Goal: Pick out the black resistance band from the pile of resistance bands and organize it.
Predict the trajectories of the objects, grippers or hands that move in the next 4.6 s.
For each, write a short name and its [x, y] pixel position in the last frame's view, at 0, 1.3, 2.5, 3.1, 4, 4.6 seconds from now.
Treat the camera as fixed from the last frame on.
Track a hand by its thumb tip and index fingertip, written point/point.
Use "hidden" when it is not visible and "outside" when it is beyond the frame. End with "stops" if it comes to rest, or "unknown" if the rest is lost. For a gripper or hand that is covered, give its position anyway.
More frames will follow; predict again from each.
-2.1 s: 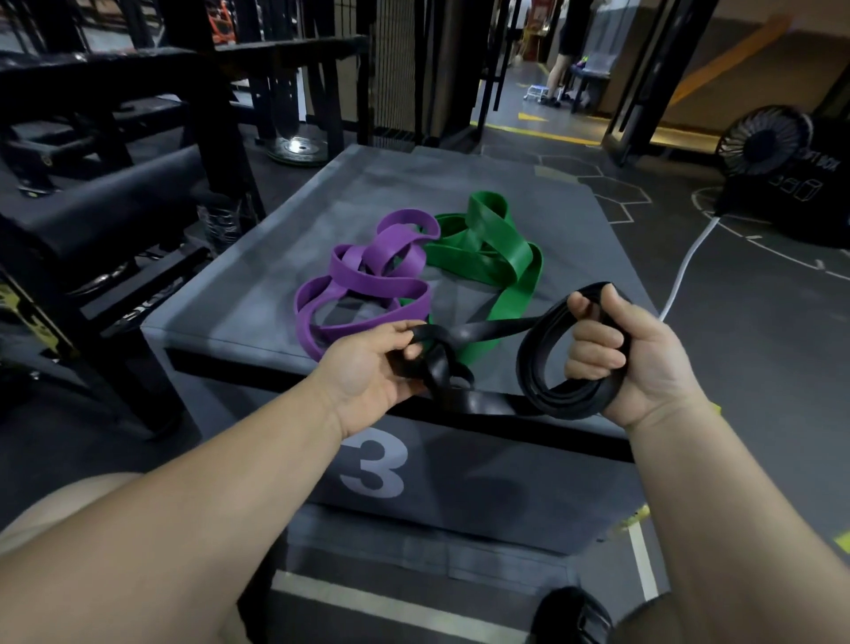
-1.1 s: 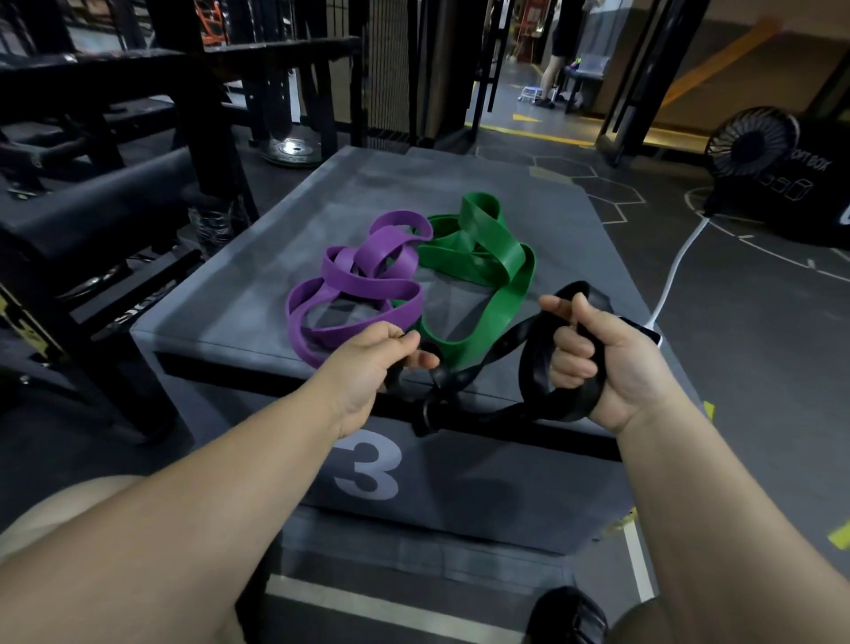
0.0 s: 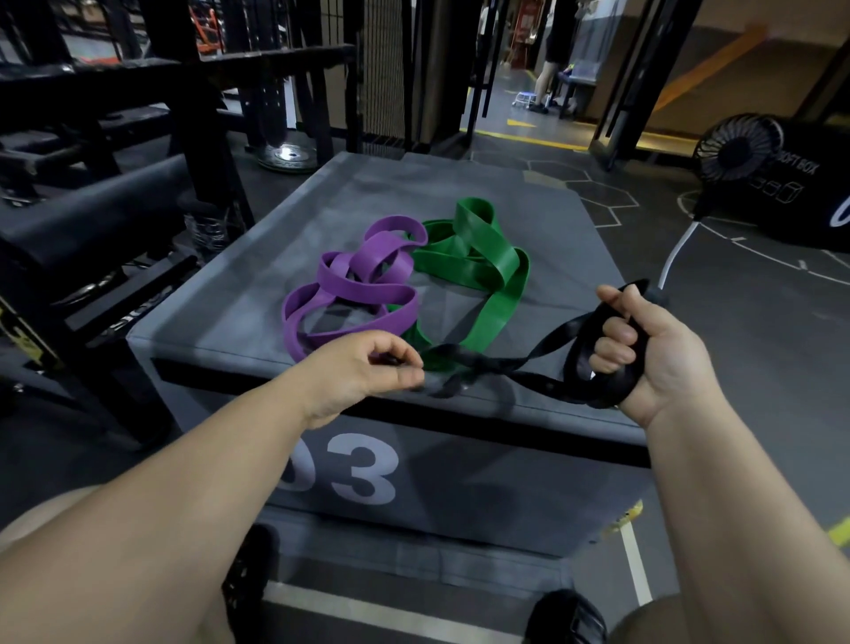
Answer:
black resistance band: [576, 365] [583, 376] [587, 374] [574, 384] [487, 400] [476, 390]
left hand: [422, 380]/[424, 367] [406, 400]/[417, 385] [355, 380]/[380, 384] [403, 374]/[411, 357] [455, 348]/[463, 349] [466, 391]/[486, 344]
right hand: [625, 286]/[600, 292] [633, 292]/[617, 304] [659, 292]/[637, 302] [609, 306]/[596, 317] [460, 359]/[450, 369] [455, 336]/[447, 361]

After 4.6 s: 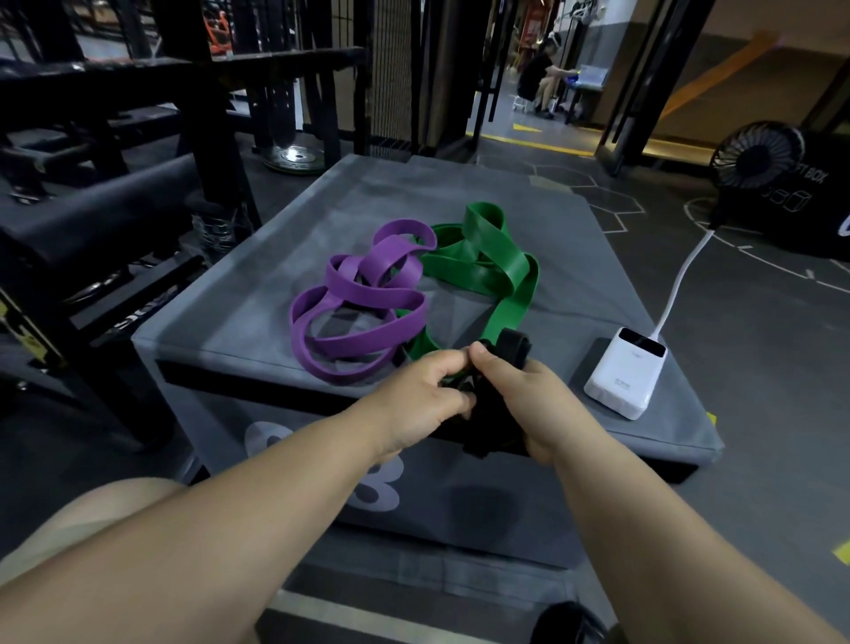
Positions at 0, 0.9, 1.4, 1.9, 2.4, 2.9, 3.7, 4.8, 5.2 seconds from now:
black resistance band: [489, 398] [515, 386] [512, 385] [504, 413] [501, 433] [499, 429] [491, 412] [457, 426] [467, 444]
left hand: [478, 400]/[499, 352] [490, 391]/[490, 383] [477, 402]/[476, 367] [479, 371]/[481, 353] [481, 384]/[486, 387] [472, 360]/[467, 373] [463, 386]/[471, 380] [465, 390]/[466, 389] [481, 415]/[482, 411]
right hand: [468, 343]/[459, 368] [496, 337]/[490, 342] [510, 344]/[498, 335] [484, 388]/[463, 395] [486, 416]/[467, 409] [490, 411]/[463, 406] [461, 370]/[458, 378] [495, 364]/[471, 415] [471, 430]/[470, 361]

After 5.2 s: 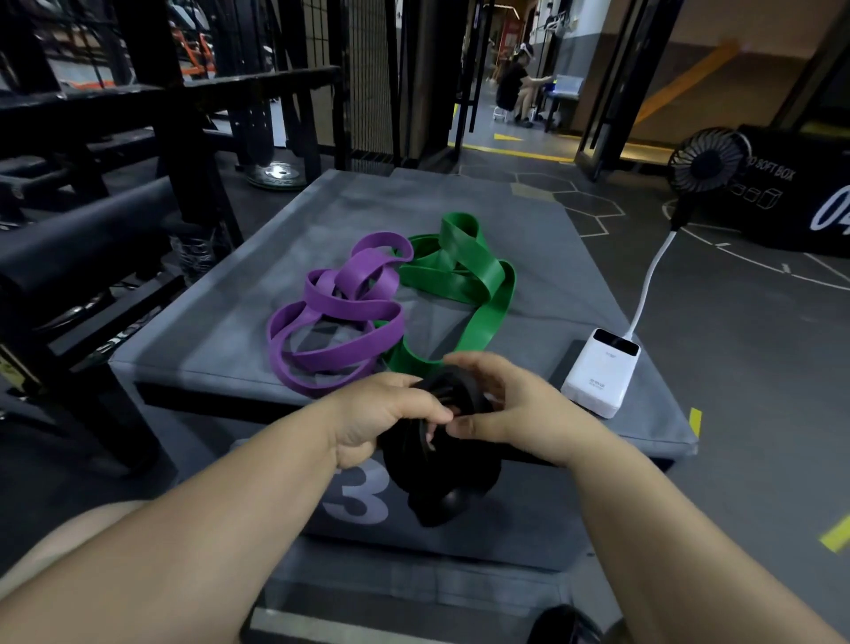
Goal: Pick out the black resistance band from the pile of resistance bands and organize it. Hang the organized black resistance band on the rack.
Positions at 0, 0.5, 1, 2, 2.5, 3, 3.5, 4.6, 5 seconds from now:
black resistance band: [441, 451] [428, 445] [400, 432] [49, 423] hidden hidden hidden hidden hidden
left hand: [452, 422]/[453, 418] [432, 418]/[438, 412] [407, 402]/[402, 400] outside unknown
right hand: [444, 437]/[442, 369] [450, 403]/[432, 389] [434, 412]/[416, 374] [54, 353]/[13, 338] unknown

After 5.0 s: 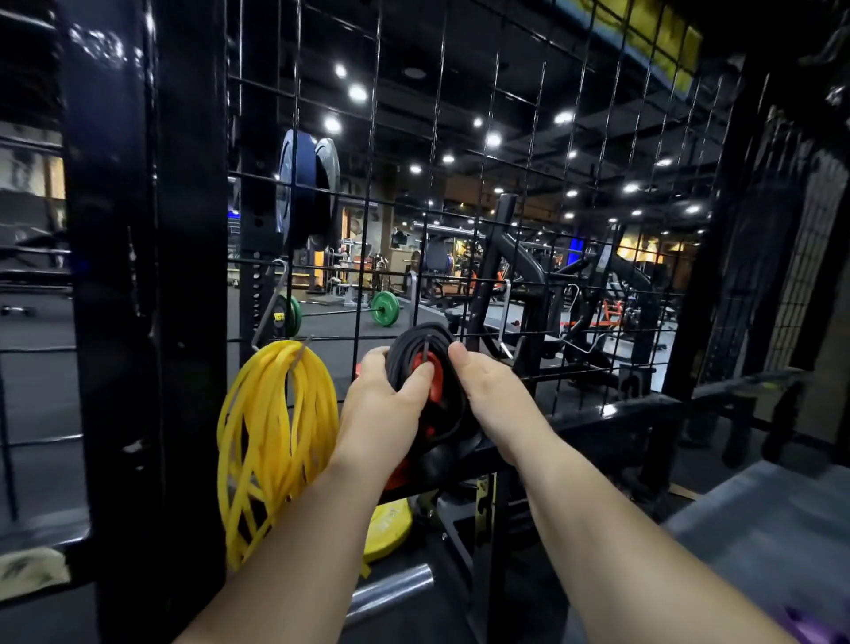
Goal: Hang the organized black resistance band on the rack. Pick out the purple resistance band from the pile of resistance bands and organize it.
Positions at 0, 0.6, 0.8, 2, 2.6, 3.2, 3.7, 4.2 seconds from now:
black resistance band: [432, 396] [430, 383] [433, 380] [418, 374] hidden hidden hidden hidden
purple resistance band: [815, 628] [815, 628] [815, 628] [815, 628] [815, 628] outside outside outside
left hand: [426, 359]/[407, 355] [423, 384]/[377, 378] [424, 392]/[368, 375] [523, 508]/[512, 525] outside outside outside outside
right hand: [449, 339]/[430, 367] [458, 377]/[466, 349] [452, 391]/[468, 365] [540, 485]/[525, 485] outside outside outside outside

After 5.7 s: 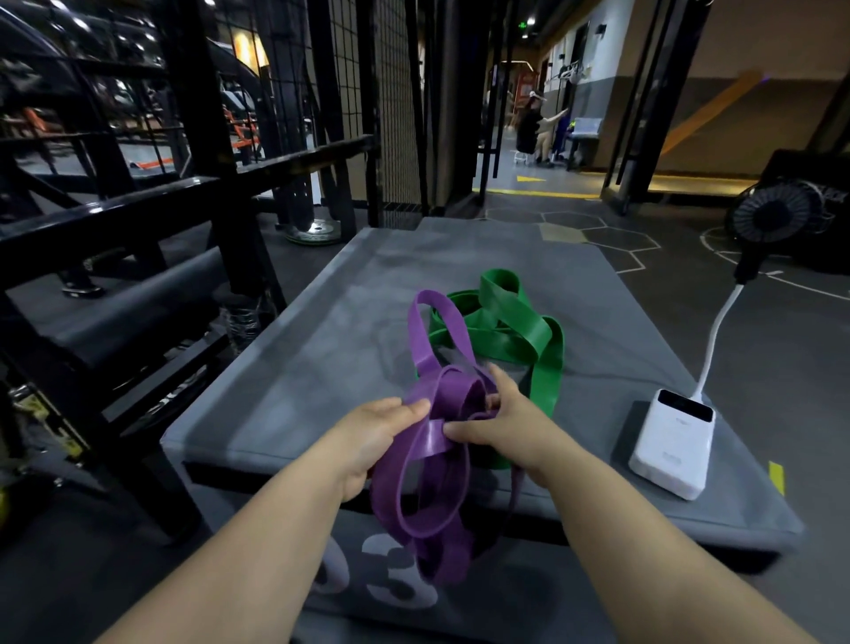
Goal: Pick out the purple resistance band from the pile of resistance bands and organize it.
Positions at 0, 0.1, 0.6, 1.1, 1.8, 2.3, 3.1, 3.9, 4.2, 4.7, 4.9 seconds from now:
purple resistance band: [436, 445] [431, 443] [453, 450] [479, 463] [460, 417] [425, 515] [449, 559] [453, 586] [443, 589] [396, 570] [408, 562]
left hand: [439, 402]/[425, 411] [424, 400]/[416, 407] [435, 374]/[426, 389] [461, 391]/[458, 393] [445, 346]/[447, 324] [411, 377]/[419, 407] [441, 437]/[448, 459] [484, 533]/[478, 484] [463, 476]/[472, 475] [457, 445]/[449, 453] [462, 449]/[462, 470]
right hand: [436, 435]/[464, 370] [431, 432]/[444, 413] [473, 389]/[467, 395] [477, 407]/[477, 429] [453, 383]/[458, 376] [417, 447]/[423, 466] [423, 505]/[431, 519] [454, 432]/[465, 419] [458, 415]/[470, 409] [474, 425]/[475, 482] [503, 380]/[497, 435]

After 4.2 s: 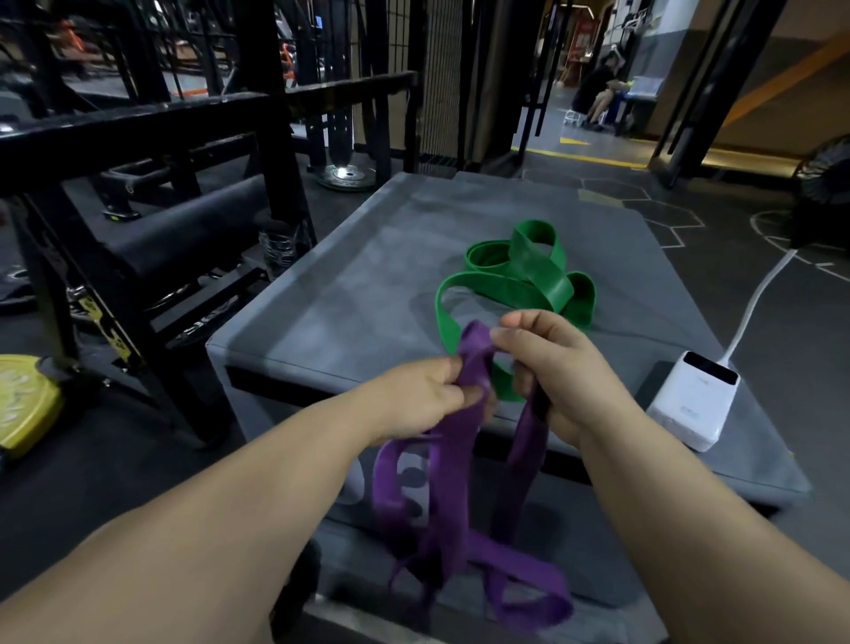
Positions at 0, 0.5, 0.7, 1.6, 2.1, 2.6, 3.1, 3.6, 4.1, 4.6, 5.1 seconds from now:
purple resistance band: [458, 491] [420, 466] [432, 458] [480, 447] [497, 444] [505, 438] [506, 452] [488, 480] [506, 455] [507, 428] [535, 409]
left hand: [489, 393]/[497, 395] [487, 364]/[477, 374] [491, 368]/[490, 388] [508, 397]/[478, 363] [506, 405]/[492, 372] [478, 387]/[479, 384] [526, 394]/[503, 388] [529, 344]/[488, 335] [506, 331]/[526, 367] [488, 298]/[492, 372] [516, 352]/[529, 393]
right hand: [492, 336]/[505, 330] [515, 330]/[508, 385] [549, 290]/[536, 342] [519, 345]/[508, 338] [494, 358]/[495, 369] [542, 322]/[543, 326] [520, 349]/[492, 376] [509, 346]/[461, 441] [518, 332]/[512, 367] [524, 391]/[472, 391] [566, 300]/[537, 298]

